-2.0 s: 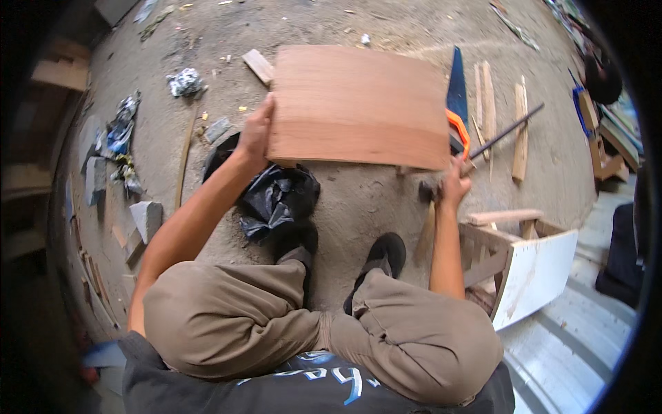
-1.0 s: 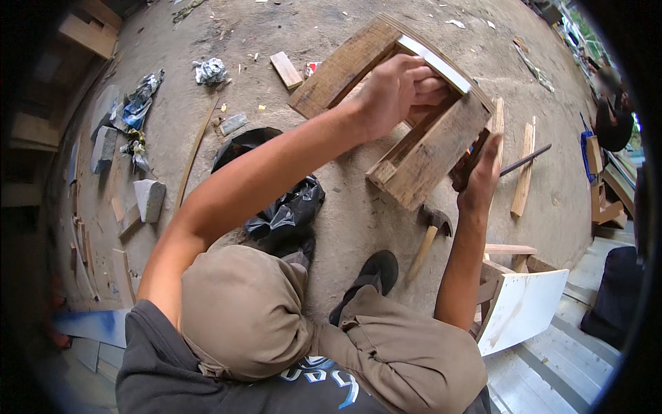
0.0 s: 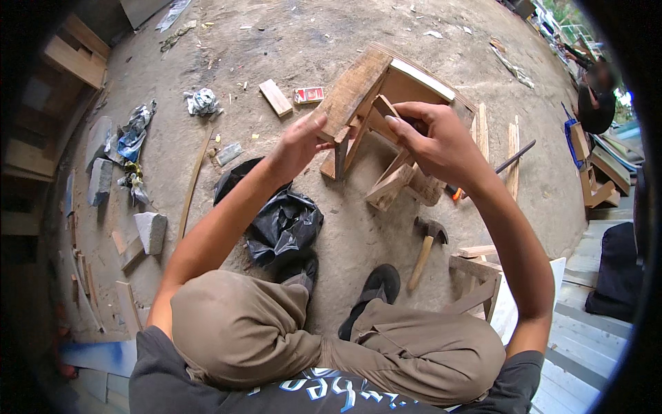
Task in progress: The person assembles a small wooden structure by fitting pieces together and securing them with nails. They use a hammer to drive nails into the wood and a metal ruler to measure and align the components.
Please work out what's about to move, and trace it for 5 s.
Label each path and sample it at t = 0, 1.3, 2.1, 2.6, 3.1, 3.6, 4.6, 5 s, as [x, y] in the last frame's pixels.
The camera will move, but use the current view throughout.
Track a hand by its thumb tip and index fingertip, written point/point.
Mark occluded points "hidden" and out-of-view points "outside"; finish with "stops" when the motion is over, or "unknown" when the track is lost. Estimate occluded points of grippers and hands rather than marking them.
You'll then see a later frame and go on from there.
wooden stool with brown plywood top: [393, 122] [401, 131] [398, 124] [394, 131] [401, 131] [401, 131] [403, 132] [395, 129]
short plywood strip: [389, 112] [375, 148] [373, 149] [386, 158] [380, 157] [383, 157] [380, 155] [372, 162]
left hand: [323, 110]/[347, 108] [363, 121]/[362, 125] [357, 123]/[362, 126] [356, 126]/[356, 125] [350, 126]/[350, 125] [342, 107]/[350, 117] [355, 118]/[342, 90] [358, 182]/[366, 138]
right hand: [394, 122]/[396, 117] [368, 157]/[378, 144] [372, 159]/[382, 146] [415, 135]/[405, 122] [412, 184]/[406, 169] [398, 163]/[387, 145] [385, 168]/[370, 145] [383, 180]/[370, 161]

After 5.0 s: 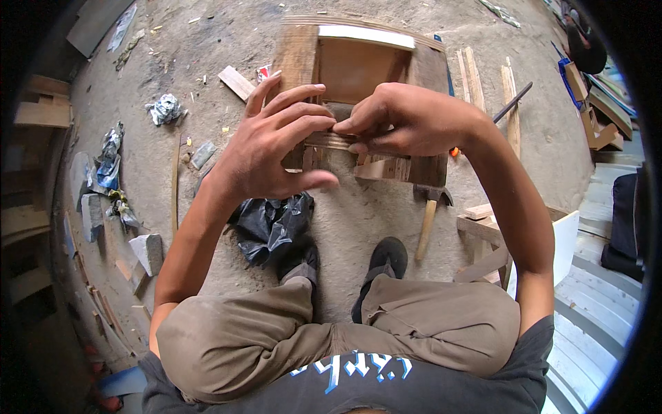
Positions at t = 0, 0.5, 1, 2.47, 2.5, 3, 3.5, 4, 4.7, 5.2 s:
wooden stool with brown plywood top: [362, 95] [347, 90] [346, 87] [345, 89] [345, 90] [347, 94] [348, 124] [349, 133] [347, 129] [346, 127]
short plywood strip: [341, 141] [349, 134] [354, 137] [348, 135] [349, 135] [350, 145] [352, 192] [351, 197] [350, 187] [342, 193]
left hand: [330, 167]/[328, 115] [318, 162]/[308, 125] [326, 150]/[321, 126] [321, 174]/[309, 123] [321, 175]/[309, 123] [325, 180]/[310, 136] [323, 222]/[313, 185] [323, 228]/[323, 180] [318, 217]/[324, 170] [320, 227]/[324, 183]
right hand: [359, 161]/[341, 139] [396, 175]/[400, 128] [392, 170]/[389, 134] [380, 166]/[384, 126] [381, 166]/[383, 127] [379, 178]/[388, 142] [373, 228]/[413, 153] [379, 223]/[393, 159] [379, 219]/[380, 164] [366, 214]/[368, 180]

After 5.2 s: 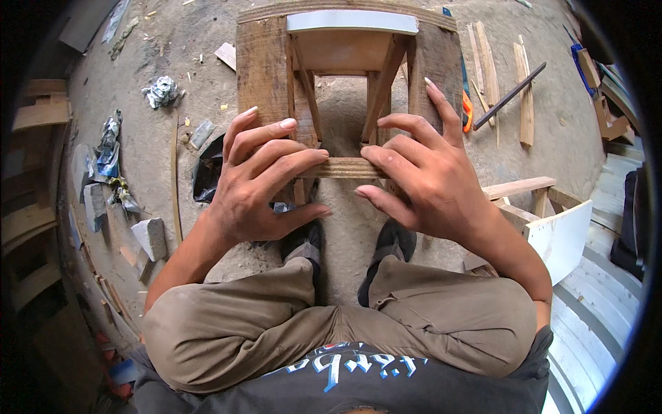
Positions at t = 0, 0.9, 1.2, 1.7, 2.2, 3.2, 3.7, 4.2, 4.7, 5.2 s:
wooden stool with brown plywood top: [348, 95] [337, 100] [339, 96] [348, 91] [352, 99] [351, 138] [383, 77] [360, 52] [352, 96] [350, 94]
short plywood strip: [344, 168] [353, 176] [355, 172] [355, 168] [355, 175] [357, 207] [375, 167] [358, 130] hidden hidden
left hand: [321, 205]/[324, 157] [330, 203]/[331, 151] [322, 187]/[317, 164] [313, 181]/[312, 159] [326, 187]/[314, 167] [332, 224]/[315, 200] [241, 120]/[270, 100] [320, 138]/[320, 113] [322, 154]/[315, 134] [321, 151]/[314, 136]
right hand: [371, 191]/[373, 153] [371, 205]/[370, 149] [379, 229]/[379, 135] [394, 205]/[403, 150] [475, 147]/[438, 109] [426, 162]/[423, 141] [466, 130]/[462, 110] [396, 125]/[415, 97] [388, 159]/[403, 145] [345, 156]/[335, 142]

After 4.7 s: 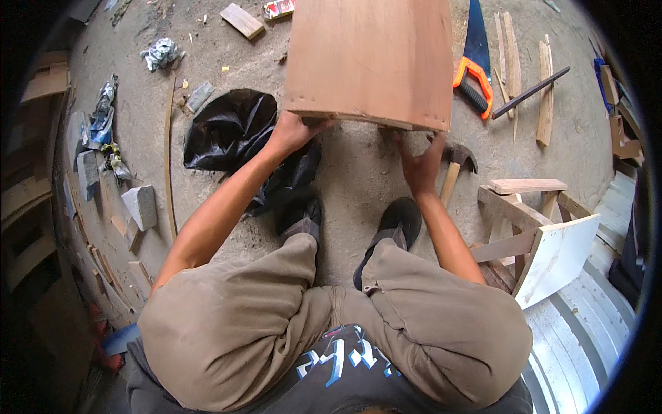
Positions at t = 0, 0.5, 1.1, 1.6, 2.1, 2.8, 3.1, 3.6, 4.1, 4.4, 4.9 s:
black plastic bag: [248, 145] [248, 145] [248, 145] [248, 145] [248, 145] [230, 167] [247, 157] [256, 154] [255, 157] [254, 149] [254, 149]
small metal nails: hidden hidden hidden hidden hidden hidden hidden hidden [259, 120] [256, 127] [301, 146]
left hand: [331, 123]/[325, 101] [330, 120]/[324, 103] [335, 119]/[327, 98] [334, 121]/[323, 101] [317, 133]/[311, 112] [253, 148]/[251, 141] [244, 138]/[243, 121] [248, 137]/[243, 120] [247, 133]/[243, 121] [252, 137]/[248, 128] [296, 146]/[297, 138]
right hand: [402, 136]/[420, 123] [356, 128]/[347, 111] [360, 126]/[342, 111] [357, 146]/[354, 119] [399, 154]/[402, 148] [282, 157]/[281, 149] [259, 126]/[260, 122] [259, 127]/[261, 123] [264, 114]/[264, 111] [264, 118]/[259, 118] [299, 151]/[297, 152]

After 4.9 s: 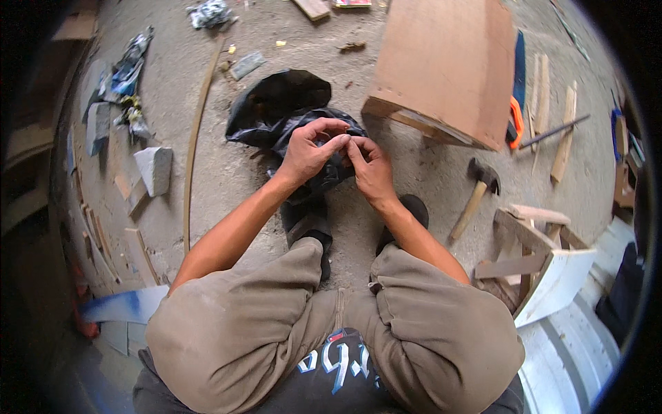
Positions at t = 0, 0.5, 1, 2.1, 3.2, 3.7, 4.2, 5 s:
wooden stool with brown plywood top: [443, 70] [443, 70] [443, 70] [443, 70] [434, 88] stops
claw hammer with wooden handle: [477, 195] [477, 195] [477, 195] [477, 195] [477, 195] [473, 191] [442, 196] [438, 176]
small metal nails: [349, 138] [378, 152] [405, 166] [434, 153] hidden hidden hidden hidden
left hand: [345, 137]/[346, 129] [408, 159]/[410, 157] [399, 168]/[404, 154] [376, 215]/[379, 208] [441, 133]/[440, 125] [439, 134]/[439, 127] [436, 136]/[440, 129] [425, 138]/[438, 129]
right hand: [345, 143]/[341, 144] [462, 197]/[466, 192] [411, 171]/[410, 166] [439, 159]/[439, 156] [479, 202]/[489, 202] [463, 197]/[472, 198] [430, 212]/[446, 199] [429, 193]/[445, 181]

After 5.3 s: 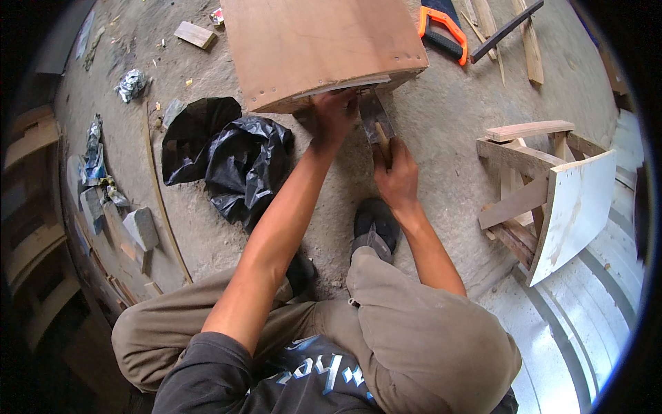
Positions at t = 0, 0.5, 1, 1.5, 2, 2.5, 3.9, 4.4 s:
claw hammer with wooden handle: [380, 129] [382, 133] [380, 135] [368, 142] [365, 132] [358, 139] [363, 143] [369, 134]
left hand: [356, 100]/[358, 87] [351, 98]/[358, 84] [351, 98]/[356, 86] [362, 90]/[353, 70] [346, 88]/[341, 70] [341, 87]/[342, 73] [352, 99]/[355, 86] [350, 95]/[347, 80]
right hand: [378, 151]/[391, 131] [377, 150]/[390, 131] [376, 155]/[388, 131] [369, 168]/[381, 139] [370, 156]/[381, 129] [368, 159]/[376, 131] [368, 166]/[379, 137] [372, 155]/[383, 126]

